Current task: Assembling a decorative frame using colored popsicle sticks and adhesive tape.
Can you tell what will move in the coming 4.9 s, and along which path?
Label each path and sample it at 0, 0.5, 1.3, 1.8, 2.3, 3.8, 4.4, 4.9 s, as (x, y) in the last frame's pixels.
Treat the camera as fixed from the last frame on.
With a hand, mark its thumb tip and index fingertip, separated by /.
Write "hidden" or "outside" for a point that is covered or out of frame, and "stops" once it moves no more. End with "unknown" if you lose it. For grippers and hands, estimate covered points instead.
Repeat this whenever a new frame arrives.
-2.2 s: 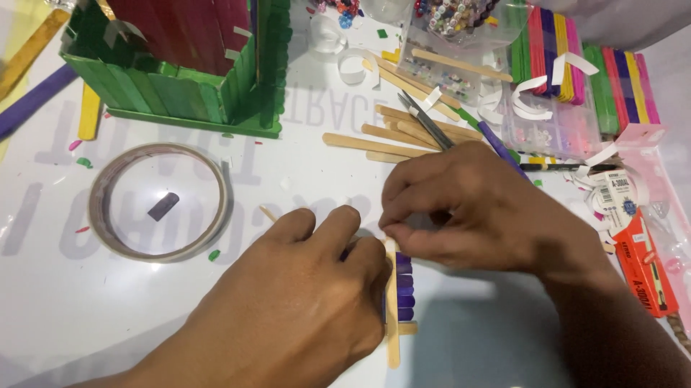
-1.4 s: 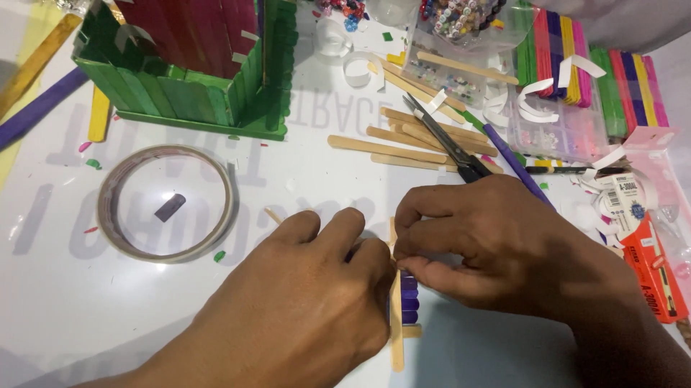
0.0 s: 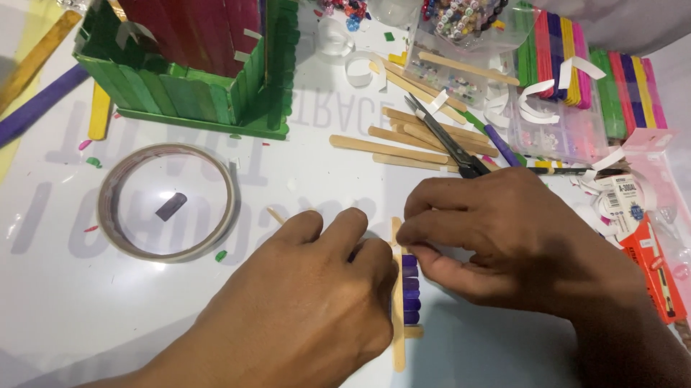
purple popsicle stick panel with plain stick frame: (404, 289) (403, 289) (381, 267) (363, 248) (366, 242) (354, 241) (350, 242) (348, 241)
black and red scissors: (462, 157) (462, 157) (462, 157) (462, 157) (488, 170) (529, 309) (479, 292) (475, 292)
plain wooden popsicle stick: (276, 217) (279, 215) (285, 204) (356, 257) (352, 309) (345, 365) (351, 364) (351, 365)
left hand: (362, 289)/(351, 307) (365, 291)/(349, 310) (398, 286)/(364, 282) (314, 250)/(302, 270) (340, 301)/(362, 309) (336, 312)/(326, 324) (328, 311)/(313, 336) (329, 315)/(320, 334)
right hand: (415, 243)/(413, 249) (406, 239)/(439, 257) (437, 251)/(431, 245) (424, 326)/(428, 303) (511, 204)/(505, 176) (518, 313)/(478, 281) (487, 295)/(448, 280) (481, 298)/(446, 282)

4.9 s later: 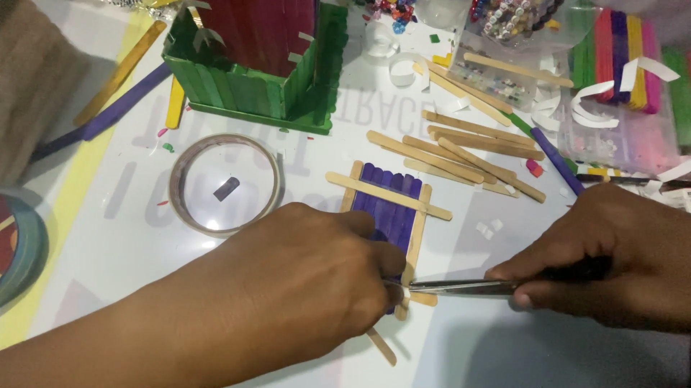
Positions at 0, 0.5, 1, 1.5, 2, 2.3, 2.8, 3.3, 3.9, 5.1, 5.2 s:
black and red scissors: (510, 286) (520, 296) (512, 298) (514, 299) (518, 296) (514, 297) (509, 305) (497, 289) (533, 240) (571, 235) (571, 235)
plain wooden popsicle stick: (379, 343) (382, 342) (384, 342) (382, 344) (380, 344) (381, 345) (381, 340) (383, 343) (391, 352) (398, 292) (401, 291)
left hand: (360, 294)/(351, 311) (356, 291)/(351, 312) (354, 289)/(342, 314) (357, 289)/(346, 313) (352, 294)/(343, 316) (357, 294)/(344, 314) (356, 288)/(341, 313) (356, 292)/(347, 316) (381, 301)/(381, 298) (375, 279)/(389, 280) (374, 285)/(384, 286)
right hand: (517, 299)/(481, 281) (527, 307)/(495, 283) (523, 309)/(488, 278) (526, 308)/(487, 281) (531, 309)/(493, 278) (525, 308)/(489, 282) (524, 317)/(490, 288) (508, 302)/(471, 285) (543, 245)/(544, 246) (435, 300)/(448, 303) (435, 300)/(445, 306)

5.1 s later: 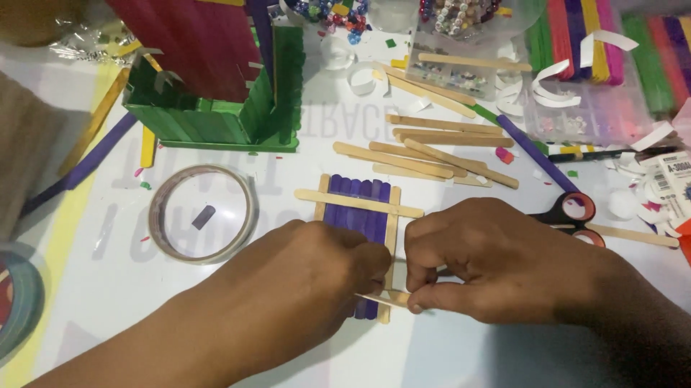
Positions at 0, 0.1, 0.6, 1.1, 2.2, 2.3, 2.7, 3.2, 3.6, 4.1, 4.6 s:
purple popsicle stick panel with plain stick frame: (357, 232) (358, 231) (357, 229) (353, 226) (354, 237) (352, 235) (352, 234) (351, 237) (352, 244) (353, 249) (355, 249)
plain wooden popsicle stick: (376, 299) (378, 297) (380, 279) (380, 272) (361, 350) (363, 349) (363, 333) (357, 314) (358, 308) (361, 283) (363, 266)
left hand: (353, 288)/(366, 288) (352, 294)/(361, 294) (385, 296)/(367, 297) (389, 286)/(364, 295) (329, 302)/(340, 314) (326, 303)/(335, 317) (332, 292)/(324, 312) (323, 279)/(338, 297) (319, 279)/(343, 302) (327, 275)/(325, 276) (327, 269)/(317, 270)
right hand: (412, 302)/(425, 303) (412, 301)/(422, 306) (413, 304)/(434, 304) (411, 303)/(429, 303) (413, 291)/(396, 291) (414, 290)/(391, 291) (409, 300)/(424, 311) (390, 299)/(381, 301) (379, 295)/(413, 319) (387, 295)/(407, 309) (415, 307)/(421, 329)

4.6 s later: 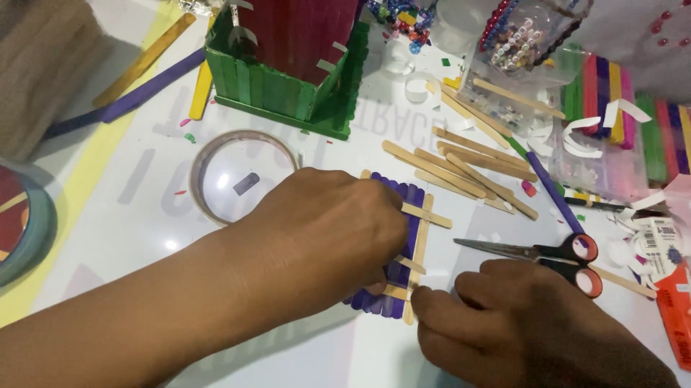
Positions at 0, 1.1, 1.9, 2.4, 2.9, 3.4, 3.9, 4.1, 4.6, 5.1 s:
left hand: (368, 259)/(359, 259) (367, 257)/(353, 265) (363, 254)/(356, 269) (352, 251)/(354, 269) (365, 258)/(354, 271) (363, 255)/(351, 270) (354, 254)/(351, 270) (363, 256)/(349, 268) (367, 261)/(354, 274) (360, 253)/(350, 272)
right hand: (450, 311)/(453, 332) (417, 314)/(450, 339) (432, 304)/(449, 325) (416, 329)/(452, 344) (442, 293)/(464, 320) (447, 300)/(466, 322) (431, 328)/(458, 338) (432, 322)/(460, 337) (439, 299)/(445, 325) (447, 305)/(445, 332)

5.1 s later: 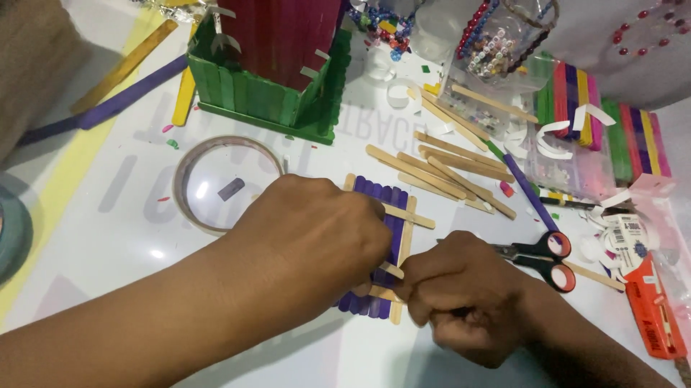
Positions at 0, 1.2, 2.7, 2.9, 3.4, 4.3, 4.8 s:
purple popsicle stick panel with plain stick frame: (391, 246) (388, 250) (379, 244) (393, 276) (405, 306) stops
plain wooden popsicle stick: (391, 269) (392, 270) (353, 260) (365, 293) (384, 377) (388, 384) (391, 386)
left hand: (344, 252)/(334, 271) (342, 251)/(347, 269) (350, 271)/(322, 264) (364, 300)/(361, 306) (368, 336)/(356, 341) (377, 338)/(350, 349) (374, 337)/(353, 350)
right hand: (428, 298)/(426, 324) (412, 289)/(413, 290) (438, 299)/(451, 298) (449, 287)/(452, 283) (449, 294)/(452, 302) (419, 293)/(440, 300) (430, 285)/(433, 294)

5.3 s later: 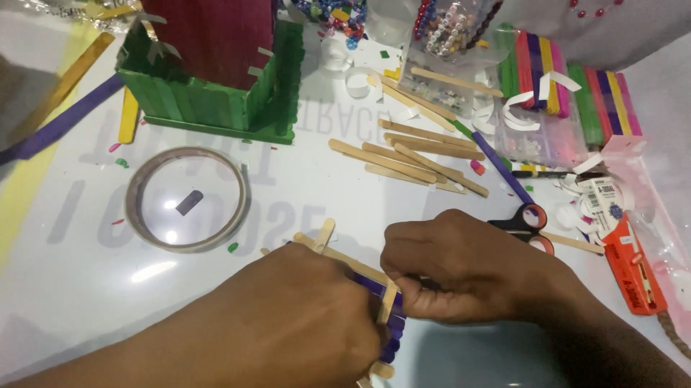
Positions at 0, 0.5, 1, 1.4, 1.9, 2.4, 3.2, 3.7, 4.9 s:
purple popsicle stick panel with plain stick frame: (378, 302) (364, 300) (372, 299) (349, 307) (355, 330) (347, 332) stops
plain wooden popsicle stick: hidden hidden hidden (298, 224) (308, 252) (301, 257) (385, 279) (380, 249) (341, 284)
left hand: (356, 343)/(326, 351) (365, 360)/(355, 360) (400, 376)/(402, 347) (260, 209)/(343, 186) (289, 258)/(296, 265) (278, 260)/(289, 267) (317, 271)/(340, 269) (326, 269)/(320, 280) (197, 270)/(211, 276)
right hand: (398, 276)/(412, 283) (420, 265)/(433, 274) (466, 222)/(455, 229) (439, 309)/(422, 248) (423, 294)/(405, 249) (410, 280)/(380, 252) (391, 299)/(396, 264) (415, 251)/(431, 254) (401, 270)/(396, 265)

